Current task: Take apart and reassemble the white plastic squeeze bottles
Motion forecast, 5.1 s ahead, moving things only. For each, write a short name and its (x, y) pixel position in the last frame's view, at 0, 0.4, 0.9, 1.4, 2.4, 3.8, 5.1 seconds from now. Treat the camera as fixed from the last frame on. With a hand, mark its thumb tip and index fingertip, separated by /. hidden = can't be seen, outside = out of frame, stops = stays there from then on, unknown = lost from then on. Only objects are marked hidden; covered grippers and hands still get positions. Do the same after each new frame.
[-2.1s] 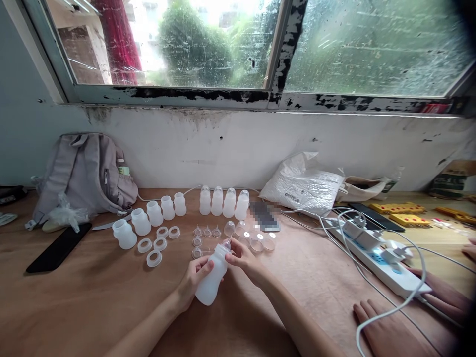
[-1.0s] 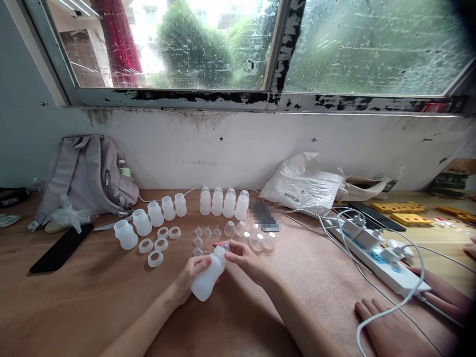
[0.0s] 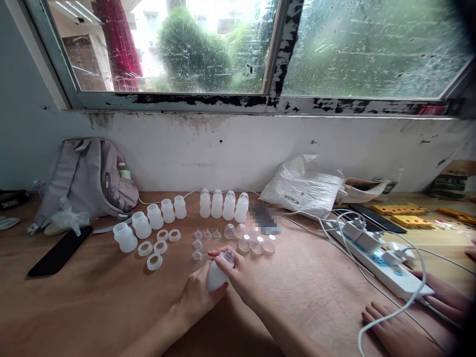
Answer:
white plastic bottle: (217, 276) (221, 282) (222, 279) (214, 264) (211, 261) (220, 274) (221, 274)
white collar with nipple: (227, 259) (230, 262) (232, 261) (223, 251) (224, 247) (236, 267) (221, 261)
clear bottle cap: (257, 246) (257, 246) (257, 246) (255, 243) (231, 243) (241, 266) (221, 256)
left hand: (227, 286)/(223, 273) (233, 292)/(230, 273) (227, 282)/(221, 263) (220, 271)/(214, 254) (215, 268)/(211, 248) (222, 286)/(222, 261) (227, 293)/(219, 264)
right hand: (219, 257)/(218, 256) (221, 262)/(224, 262) (219, 258)/(222, 259) (244, 237)/(245, 234) (238, 240)/(235, 234) (232, 243)/(222, 247) (221, 251)/(213, 250)

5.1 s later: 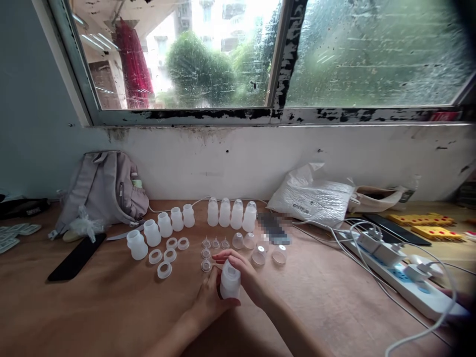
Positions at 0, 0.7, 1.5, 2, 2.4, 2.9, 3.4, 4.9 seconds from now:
white plastic bottle: (231, 284) (231, 284) (200, 215) stops
white collar with nipple: (231, 270) (229, 267) (199, 205) stops
clear bottle cap: (231, 265) (228, 264) (199, 202) stops
white screw ring: (164, 270) (164, 270) (164, 270) (164, 270) (164, 270) (165, 269) (207, 253) (220, 257)
clear silicone nipple: (206, 266) (206, 266) (206, 266) (206, 266) (206, 266) (206, 265) (214, 250) (221, 255)
left hand: (237, 304)/(228, 274) (233, 277)/(232, 253) (201, 211)/(202, 200) (201, 209)/(205, 199) (201, 210)/(204, 193) (170, 272)/(168, 269) (213, 251)/(213, 255) (224, 257)/(223, 250)
right hand: (231, 260)/(222, 258) (241, 252)/(232, 256) (230, 260)/(227, 264) (228, 261)/(226, 266) (226, 262)/(225, 266) (212, 272)/(209, 264) (224, 258)/(225, 253) (228, 257)/(227, 249)

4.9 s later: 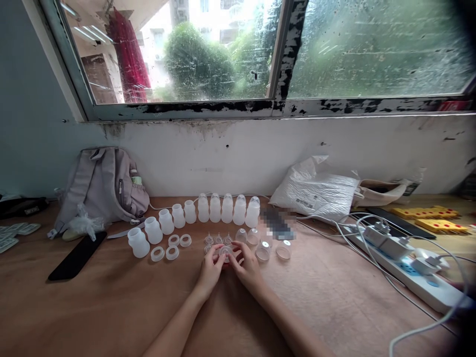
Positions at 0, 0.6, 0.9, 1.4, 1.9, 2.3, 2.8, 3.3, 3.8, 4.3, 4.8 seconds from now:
white plastic bottle: (190, 212) (190, 212) (190, 212) (190, 212) (190, 212) (190, 212) (190, 212) (190, 212) (193, 214) (196, 267) (211, 258)
left hand: (227, 253)/(226, 246) (227, 267)/(232, 251) (227, 270)/(232, 252) (224, 261)/(229, 252) (217, 250)/(219, 247) (222, 249)/(222, 259) (223, 248)/(221, 262) (206, 230)/(205, 224) (194, 210)/(192, 211) (202, 270)/(198, 251) (215, 268)/(213, 246)
right hand: (231, 253)/(230, 246) (233, 255)/(234, 257) (234, 257)/(237, 256) (230, 257)/(232, 257) (228, 256)/(226, 249) (225, 260)/(226, 268) (227, 263)/(228, 272) (228, 258)/(229, 265) (227, 256)/(228, 263) (230, 254)/(229, 256) (236, 252)/(234, 251)

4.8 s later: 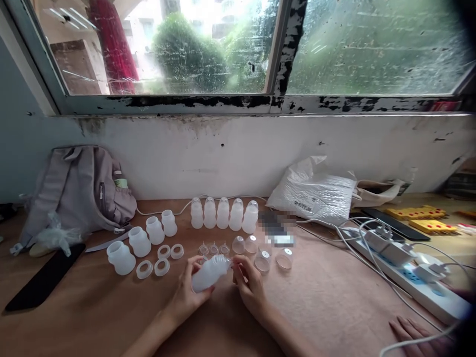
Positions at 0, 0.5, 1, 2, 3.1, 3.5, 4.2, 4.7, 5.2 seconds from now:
white plastic bottle: (206, 276) (204, 279) (203, 289) (206, 312) (208, 294) (209, 300) (200, 290) (200, 289) (203, 299)
white screw ring: (221, 265) (224, 268) (224, 279) (224, 283) (224, 278) (226, 288) (218, 277) (220, 277) (222, 286)
clear silicone nipple: (228, 264) (231, 266) (232, 276) (230, 276) (230, 272) (234, 284) (226, 271) (229, 273) (231, 282)
clear bottle cap: (284, 260) (284, 260) (284, 260) (284, 260) (284, 260) (284, 254) (238, 265) (229, 274) (232, 283)
left hand: (211, 287)/(208, 261) (208, 289)/(211, 265) (208, 298)/(210, 272) (211, 301)/(220, 285) (211, 302)/(211, 272) (212, 308)/(214, 277) (207, 297)/(206, 271) (207, 297)/(206, 270) (208, 306)/(208, 275)
right hand: (235, 267)/(232, 266) (236, 264)/(236, 268) (235, 269)/(236, 279) (226, 294)/(216, 268) (245, 259)/(240, 248) (280, 247)/(281, 244) (247, 263)/(243, 255) (236, 270)/(233, 264) (231, 276)/(227, 271)

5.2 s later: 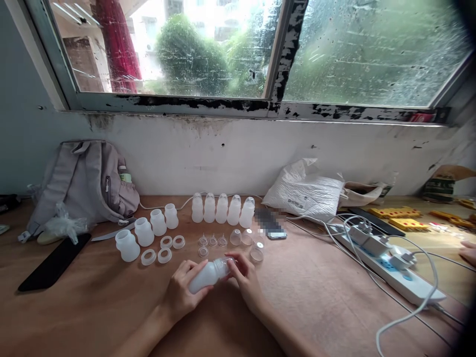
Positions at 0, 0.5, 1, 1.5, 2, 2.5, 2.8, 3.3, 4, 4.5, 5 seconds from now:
white plastic bottle: (204, 278) (206, 272) (210, 272) (213, 274) (189, 216) (186, 213) stops
white screw ring: (221, 268) (221, 262) (209, 262) (212, 259) (187, 202) stops
clear silicone nipple: (228, 265) (226, 259) (209, 255) (212, 251) (186, 197) stops
clear bottle cap: (230, 265) (227, 258) (209, 256) (212, 253) (187, 198) stops
white screw ring: (178, 242) (178, 242) (178, 242) (178, 242) (178, 242) (178, 242) (178, 242) (178, 242) (186, 247) (209, 258) (207, 260)
clear silicone nipple: (203, 252) (203, 252) (203, 252) (203, 252) (203, 252) (203, 252) (203, 252) (203, 252) (206, 260) stops
left hand: (208, 284)/(208, 259) (209, 280)/(208, 255) (217, 285)/(211, 265) (214, 264)/(209, 243) (192, 199)/(185, 196) (188, 198)/(182, 197) (188, 199)/(183, 197) (189, 219)/(187, 214) (188, 251)/(190, 248) (212, 263)/(211, 250) (211, 261)/(210, 257)
right hand: (229, 259)/(225, 255) (230, 255)/(225, 250) (234, 255)/(236, 235) (232, 253)/(232, 243) (230, 254)/(228, 249) (230, 255)/(227, 250) (230, 255)/(227, 250) (228, 259)/(222, 256) (211, 269)/(201, 265) (222, 250)/(216, 250) (221, 252)/(215, 251)

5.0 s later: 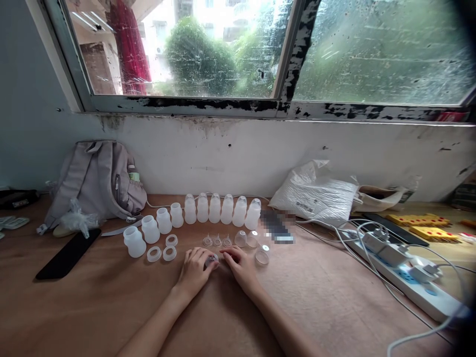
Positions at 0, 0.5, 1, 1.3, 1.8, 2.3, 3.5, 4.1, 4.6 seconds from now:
white screw ring: (212, 261) (214, 260) (218, 262) (220, 264) (211, 258) (207, 260) (216, 249) (225, 244) (222, 255)
clear silicone nipple: (213, 261) (214, 261) (218, 263) (219, 265) (213, 258) (211, 262) (218, 253) (230, 245) (228, 252)
white plastic bottle: (176, 215) (176, 215) (176, 215) (176, 215) (176, 215) (176, 215) (200, 236) (212, 255) (210, 260)
left hand: (215, 262)/(215, 257) (207, 251)/(212, 253) (216, 267)/(217, 265) (217, 271)/(219, 265) (209, 255)/(211, 255) (212, 258)/(212, 258) (192, 230)/(191, 227) (215, 262)/(208, 245) (213, 267)/(214, 248)
right hand: (226, 253)/(219, 252) (219, 260)/(222, 263) (220, 263)/(225, 264) (221, 264)/(226, 264) (220, 257)/(219, 255) (213, 265)/(213, 274) (223, 253)/(219, 262) (235, 246)/(230, 243) (234, 250)/(230, 252)

